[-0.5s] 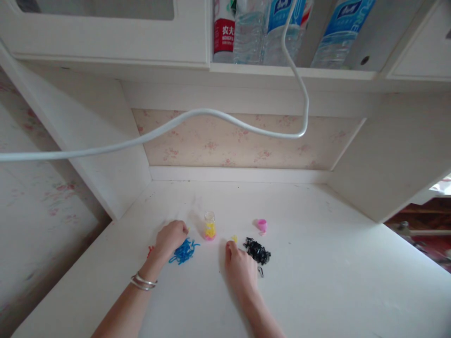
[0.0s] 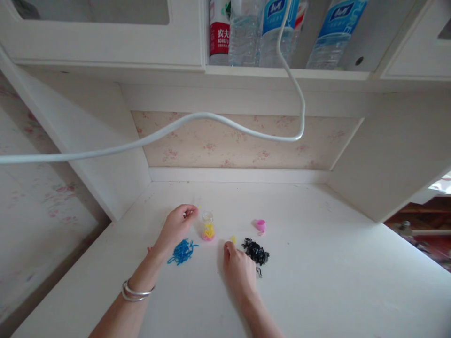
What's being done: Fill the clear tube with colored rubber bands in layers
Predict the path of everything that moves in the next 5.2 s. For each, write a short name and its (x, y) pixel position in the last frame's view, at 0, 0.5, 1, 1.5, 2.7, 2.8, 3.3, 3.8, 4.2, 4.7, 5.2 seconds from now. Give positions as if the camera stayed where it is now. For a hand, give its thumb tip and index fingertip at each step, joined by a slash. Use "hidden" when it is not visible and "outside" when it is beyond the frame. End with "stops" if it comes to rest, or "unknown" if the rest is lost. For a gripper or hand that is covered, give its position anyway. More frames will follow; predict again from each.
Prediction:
yellow rubber band: (233, 239) (233, 239) (233, 239) (233, 239) (233, 239) (233, 239) (232, 246) (230, 249) (220, 231) (203, 210) hidden
left hand: (197, 210)/(197, 211) (203, 209)/(204, 210) (207, 266)/(211, 271) (207, 278)/(211, 286) (228, 241)/(231, 245) (227, 240)/(230, 245) (204, 212)/(206, 211) (201, 218)/(204, 217) (193, 285)/(197, 288) (195, 291)/(200, 300) (194, 293)/(200, 300)
right hand: (230, 249)/(226, 250) (230, 249)/(226, 251) (220, 217)/(219, 217) (206, 210)/(208, 211) (235, 263)/(230, 265) (235, 262)/(231, 264) (233, 251)/(232, 245) (233, 253)/(229, 255) (224, 231)/(222, 233) (208, 209)/(209, 211) (206, 223)/(207, 214)

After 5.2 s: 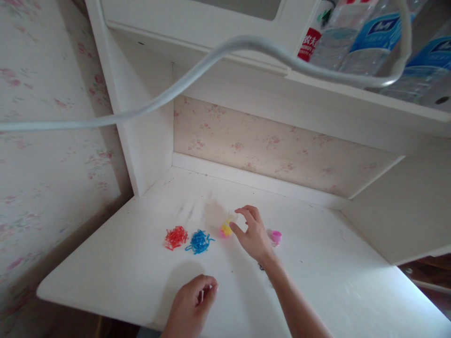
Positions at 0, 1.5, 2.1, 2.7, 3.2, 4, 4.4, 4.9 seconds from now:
clear plastic tube: (227, 226) (228, 226) (238, 240) (239, 246) stops
blue rubber band: hidden hidden hidden (189, 248) (229, 230) hidden hidden hidden
left hand: (217, 286)/(219, 294) (211, 283)/(212, 287) (212, 281)/(213, 283) (186, 253)/(185, 253) (221, 238)/(220, 236) (236, 236)/(236, 234) (207, 273)/(208, 271) (198, 269)/(201, 267)
right hand: (236, 222)/(236, 212) (227, 233)/(233, 205) (235, 246)/(244, 226) (234, 260)/(245, 239) (242, 272)/(250, 256) (249, 272)/(252, 260) (233, 276)/(230, 270) (215, 251)/(213, 248)

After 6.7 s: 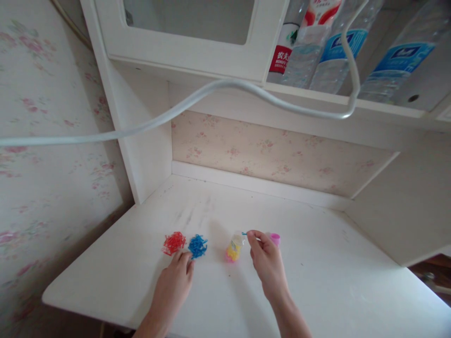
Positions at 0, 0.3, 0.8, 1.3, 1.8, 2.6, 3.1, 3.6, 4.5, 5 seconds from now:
blue rubber band: hidden hidden hidden (187, 256) (194, 259) (189, 267) (231, 286) (230, 290) (236, 279) (242, 231)
blue rubber band: hidden hidden hidden hidden hidden (185, 251) (231, 235) (244, 235) hidden hidden
left hand: (191, 260)/(192, 258) (190, 257)/(191, 257) (188, 254)/(191, 257) (189, 251)/(190, 250) (192, 254)/(193, 255) (181, 248)/(184, 249) (226, 229)/(228, 236) (241, 229)/(244, 234) (217, 250)/(218, 254) (194, 253)/(194, 246)
right hand: (249, 231)/(244, 235) (244, 230)/(240, 234) (241, 230)/(236, 235) (228, 272)/(224, 276) (200, 266)/(194, 259) (196, 267)/(191, 272) (234, 284)/(227, 287) (235, 286)/(227, 289) (239, 277)/(233, 280) (244, 229)/(240, 230)

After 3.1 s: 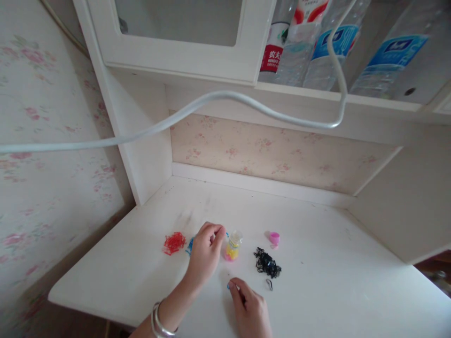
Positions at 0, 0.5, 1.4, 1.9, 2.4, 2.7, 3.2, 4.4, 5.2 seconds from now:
blue rubber band: (230, 285) (228, 290) (234, 278) (239, 230) (236, 231) hidden hidden hidden hidden
blue rubber band: (228, 235) (241, 235) hidden hidden hidden hidden hidden hidden hidden
blue rubber band: hidden hidden hidden hidden hidden (191, 249) (208, 243) hidden hidden
left hand: (223, 229)/(225, 236) (238, 229)/(241, 234) (215, 250)/(216, 254) (193, 254)/(193, 247) (190, 253)/(193, 256) (189, 254)/(192, 257) (209, 245)/(209, 243) (211, 248)/(217, 241) (186, 261)/(190, 255)
right hand: (232, 284)/(226, 287) (233, 286)/(226, 289) (237, 277)/(231, 279) (241, 228)/(238, 230) (239, 229)/(237, 231) (245, 230)/(242, 230) (245, 268)/(241, 272) (242, 273)/(235, 279) (206, 252)/(204, 258)

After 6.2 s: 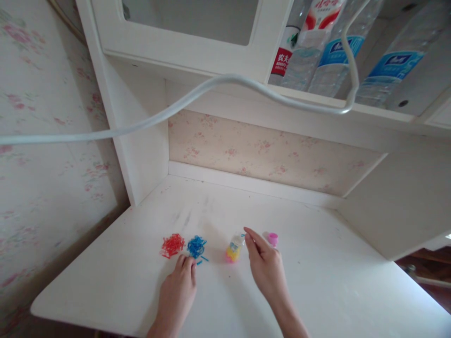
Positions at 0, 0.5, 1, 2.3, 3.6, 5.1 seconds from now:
blue rubber band: (199, 262) (196, 261) (208, 259) hidden hidden hidden
blue rubber band: (205, 258) (205, 258) (205, 258) (205, 258) (237, 233) hidden
left hand: (191, 265)/(194, 268) (189, 266)/(192, 265) (205, 260)/(206, 260) (190, 260)/(191, 258) (186, 259)/(188, 259) (225, 243)/(226, 242)
right hand: (246, 237)/(242, 232) (246, 235)/(243, 228) (248, 276)/(241, 277) (222, 280)/(216, 273) (244, 234)/(241, 236) (242, 279)/(233, 285)

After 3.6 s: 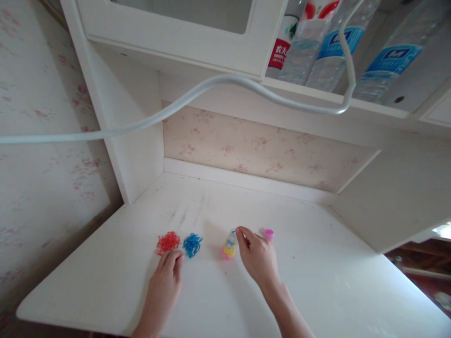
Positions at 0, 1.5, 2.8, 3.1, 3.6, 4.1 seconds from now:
left hand: (182, 257)/(184, 257) (222, 241)/(222, 239) (192, 268)/(193, 263) (184, 273)/(186, 266) (181, 267)/(182, 266) (180, 259)/(184, 260)
right hand: (240, 231)/(237, 233) (238, 276)/(230, 281) (200, 255)/(198, 255) (200, 252)/(198, 254) (198, 264)/(196, 264) (196, 289)/(189, 289)

